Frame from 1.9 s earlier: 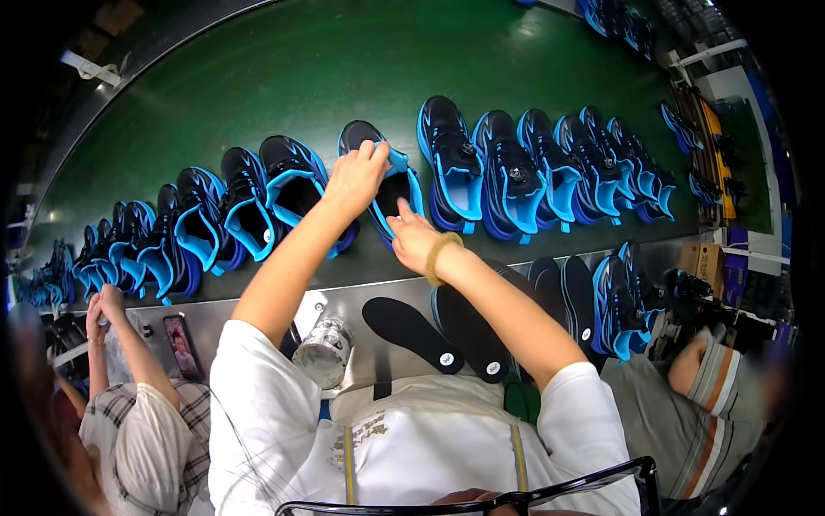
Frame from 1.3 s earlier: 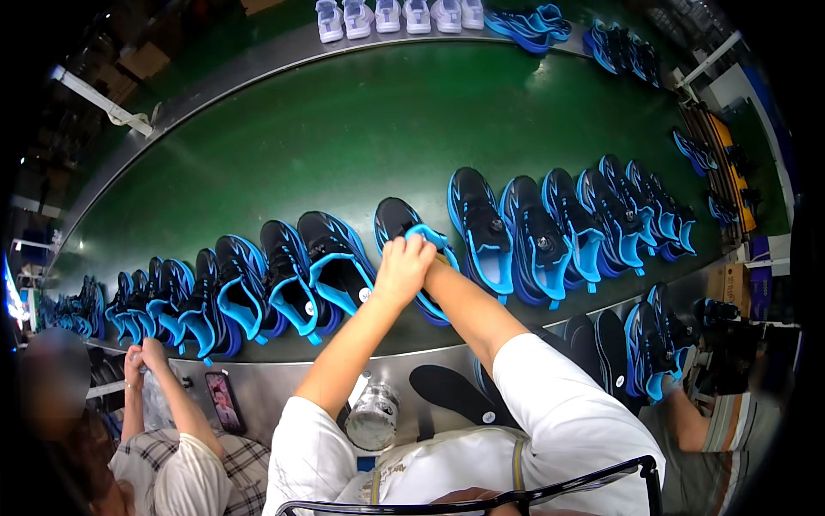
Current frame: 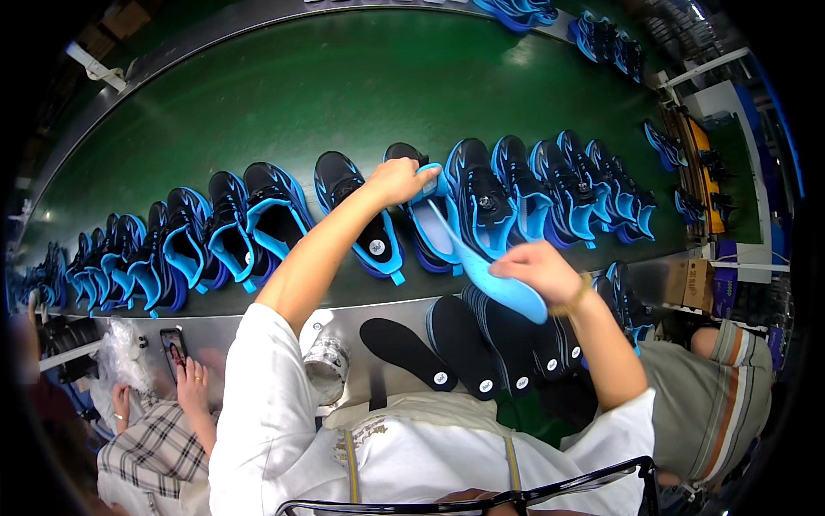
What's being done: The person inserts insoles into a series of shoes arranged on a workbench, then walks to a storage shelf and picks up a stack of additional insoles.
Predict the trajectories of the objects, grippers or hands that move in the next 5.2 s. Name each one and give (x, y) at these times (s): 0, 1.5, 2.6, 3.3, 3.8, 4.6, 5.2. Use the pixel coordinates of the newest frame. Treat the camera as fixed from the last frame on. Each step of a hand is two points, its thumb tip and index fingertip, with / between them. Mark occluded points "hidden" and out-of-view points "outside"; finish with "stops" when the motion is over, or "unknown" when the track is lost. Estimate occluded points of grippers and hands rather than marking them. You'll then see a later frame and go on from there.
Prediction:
black and blue sneaker: (425, 213) (409, 212) (407, 219) (394, 207) stops
black and blue sneaker: (481, 200) (481, 200) (481, 200) (476, 204) (469, 201) (459, 193) (465, 200)
black insole with blue underside: (496, 277) (423, 218) (417, 237) stops
black insole with blue underside: hidden hidden (532, 319) (550, 272) (481, 216) (485, 234) (479, 237)
left hand: (442, 171)/(411, 182) (434, 183)/(406, 191) (398, 169)/(391, 174) (486, 200)/(477, 184) (489, 185)/(470, 177) (491, 193)/(467, 197) (470, 204)/(471, 192)
right hand: (496, 271)/(496, 278) (436, 253)/(433, 238) (447, 303)/(448, 280) (556, 309)/(566, 294) (475, 233)/(476, 229) (479, 249)/(482, 246) (477, 274)/(483, 271)

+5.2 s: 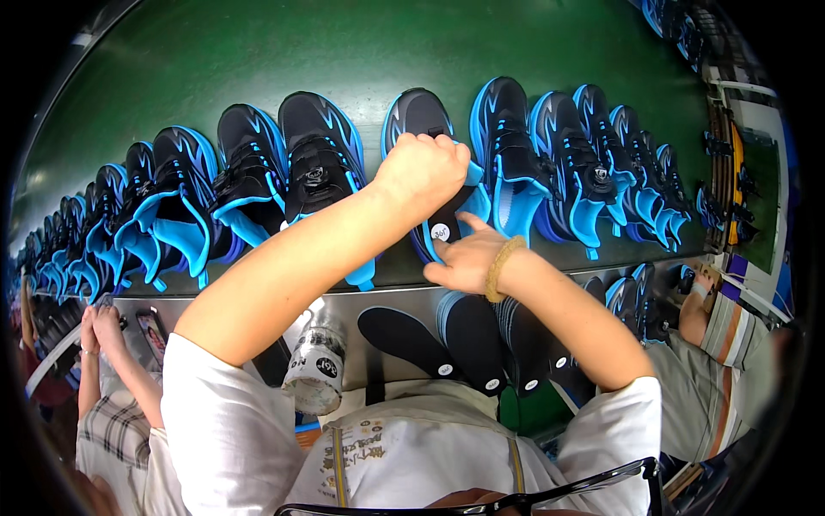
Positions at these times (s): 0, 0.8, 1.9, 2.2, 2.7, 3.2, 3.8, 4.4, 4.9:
black and blue sneaker: (429, 168) (433, 196) (437, 190) stops
black and blue sneaker: (508, 161) (508, 161) (508, 182) (513, 185) (503, 179) (503, 182) (511, 196) (517, 203) (517, 203)
black insole with blue underside: hidden hidden (531, 197) (540, 214) (518, 193) (522, 201) (538, 235) stops
black insole with blue underside: hidden hidden hidden hidden hidden hidden (523, 341) (521, 327) (651, 275)
left hand: (435, 175)/(440, 158) (419, 171)/(410, 165) (539, 150)/(511, 150) (546, 156)/(511, 152) (536, 157)/(505, 160) (521, 177)/(530, 150) (480, 200)/(480, 194) (518, 90)/(528, 112) (597, 177)/(580, 152)
right hand: (435, 271)/(450, 258) (476, 316)/(487, 287) (506, 219)/(518, 206) (525, 248)/(533, 238) (502, 204)/(506, 195) (515, 239)/(512, 226) (512, 292)/(515, 276) (506, 367)/(525, 347) (630, 312)/(637, 307)

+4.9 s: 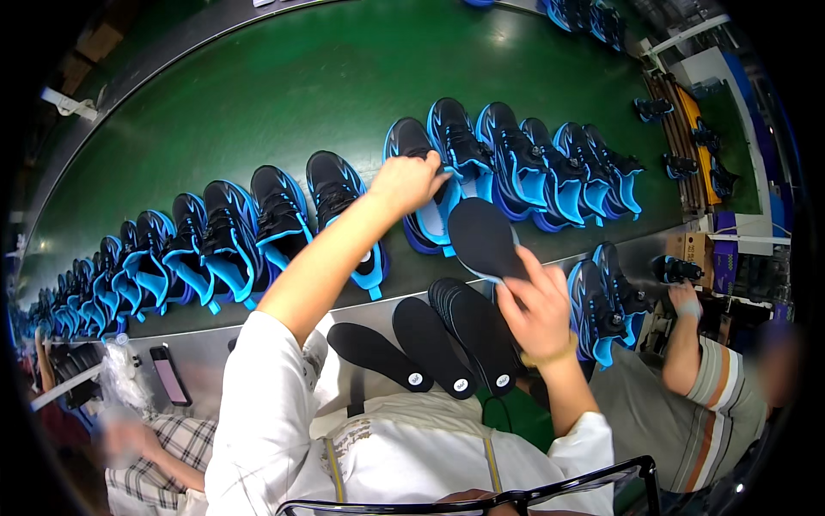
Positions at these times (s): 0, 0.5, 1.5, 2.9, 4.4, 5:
black and blue sneaker: (421, 187) (409, 195) (422, 210) (402, 195) stops
black and blue sneaker: (462, 152) (462, 152) (462, 152) (462, 152) (458, 189) (457, 196)
black insole with blue underside: (487, 243) (427, 204) (436, 211) (423, 230) stops
black insole with blue underside: hidden hidden (500, 327) (512, 318) (479, 195) (476, 198)
left hand: (443, 177)/(424, 162) (427, 164)/(398, 175) (423, 169)/(402, 158) (379, 109)/(383, 122) (488, 162)/(464, 176) (479, 162)/(457, 164)
right hand: (501, 292)/(507, 285) (428, 234)/(435, 223) (442, 242)/(439, 235) (509, 363)/(522, 332) (477, 209)/(479, 206) (490, 226)/(483, 220)

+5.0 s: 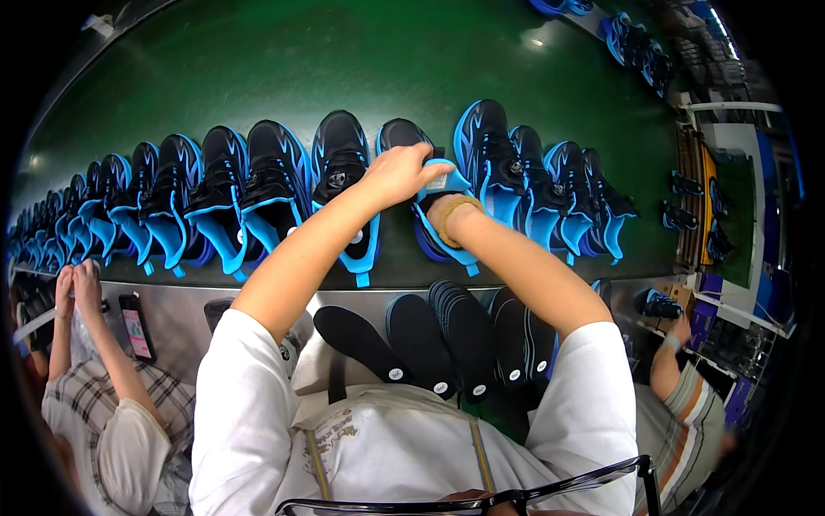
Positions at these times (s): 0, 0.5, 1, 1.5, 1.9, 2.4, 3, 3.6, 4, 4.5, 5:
black and blue sneaker: (423, 193) (419, 185) (407, 192) (408, 180) (424, 189) (412, 172) stops
black and blue sneaker: (487, 165) (487, 165) (487, 165) (487, 165) (487, 165) (487, 169) (478, 197) (475, 196) (473, 199) (474, 193) (475, 200)
black insole with blue underside: (441, 201) (441, 214) (431, 215) (431, 215) (431, 215) (431, 215) (431, 215) (431, 215) hidden hidden hidden
black insole with blue underside: hidden hidden (432, 345) (435, 335) (449, 344) (567, 232) (496, 217) (489, 206) (487, 202) (487, 222) (492, 232)
left hand: (448, 165)/(424, 160) (434, 185)/(438, 172) (401, 180)/(405, 170) (411, 173)/(412, 168) (449, 152)/(439, 155) (519, 170)/(500, 148) (502, 165)/(472, 169) (500, 184)/(479, 160) (498, 178)/(507, 153) (492, 186)/(492, 181) (492, 223)/(484, 225)
right hand: (451, 235)/(446, 225) (432, 251)/(439, 231) (420, 271)/(425, 257) (432, 376)/(447, 354) (445, 385)/(463, 361) (570, 270)/(573, 273) (481, 248)/(494, 233) (473, 226)/(473, 224) (476, 231)/(469, 215) (462, 251)/(477, 251) (467, 298)/(473, 284)

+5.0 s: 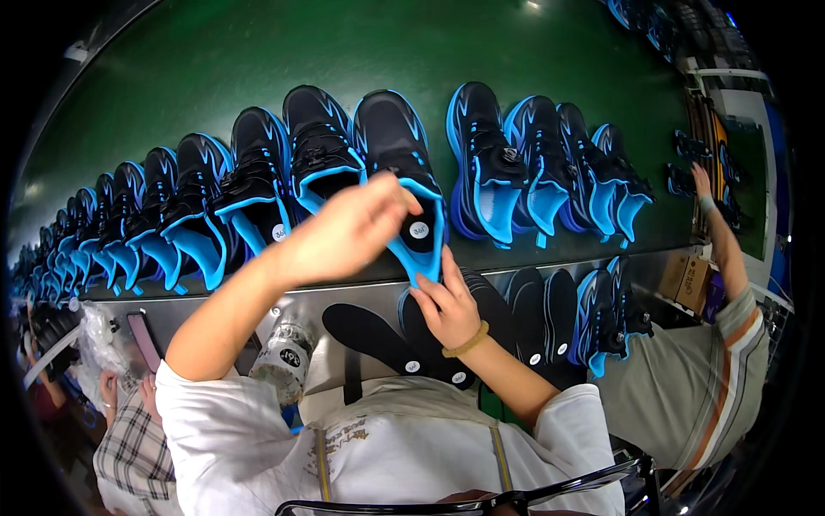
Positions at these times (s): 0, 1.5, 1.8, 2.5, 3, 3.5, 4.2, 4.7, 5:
black and blue sneaker: (402, 181) (409, 157) stops
black and blue sneaker: (485, 161) (480, 177) (480, 177) (468, 181) (474, 179) (461, 176) (469, 178) (467, 176) (483, 175)
black insole with blue underside: hidden hidden hidden hidden hidden (479, 328) (486, 326) (578, 285) (642, 249)
left hand: (403, 210)/(397, 213) (502, 153)/(468, 149) (506, 149)/(464, 153) (481, 176)/(486, 156) (466, 176)/(465, 169) (456, 159)/(450, 154) (448, 148)/(447, 123) (459, 158)/(454, 148) (557, 191)/(542, 175)
right hand: (415, 293)/(420, 278) (483, 241)/(495, 230) (476, 204)/(476, 203) (471, 222)/(466, 212) (492, 258)/(496, 244) (481, 278)/(490, 251) (485, 372)/(500, 348) (576, 331)/(585, 303) (628, 292)/(634, 282)

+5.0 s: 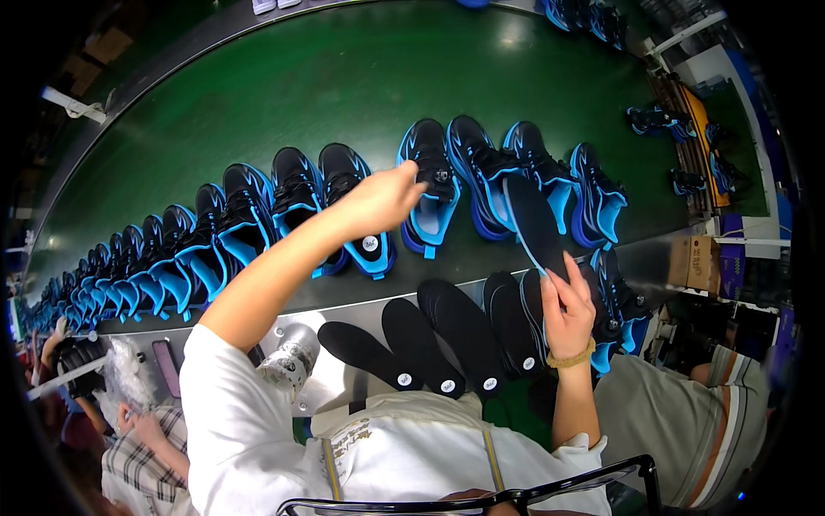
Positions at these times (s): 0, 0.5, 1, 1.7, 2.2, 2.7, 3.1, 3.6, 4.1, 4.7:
black and blue sneaker: (428, 184) (434, 197) (432, 197) (432, 203) (429, 198) (429, 202) (421, 188) stops
black insole with blue underside: (535, 230) (452, 212) (445, 212) (446, 205) (446, 217) (432, 215) stops
black insole with blue underside: hidden hidden hidden hidden hidden hidden (542, 305) (547, 304) (487, 187) (489, 189)
left hand: (424, 200)/(406, 190) (447, 156)/(425, 171) (448, 165)/(426, 174) (443, 168)/(422, 174) (441, 192)/(435, 174) (432, 218)/(428, 211) (390, 149)/(387, 160) (507, 177)/(496, 150) (494, 153)/(469, 159) (498, 153)/(471, 166)
right hand: (545, 286)/(551, 273) (471, 240)/(476, 239) (454, 248)/(462, 236) (442, 232)/(450, 223) (444, 253)/(462, 251) (457, 288)/(460, 276) (460, 289)/(462, 261) (546, 345)/(553, 325) (487, 205)/(487, 205) (489, 210)/(490, 207)

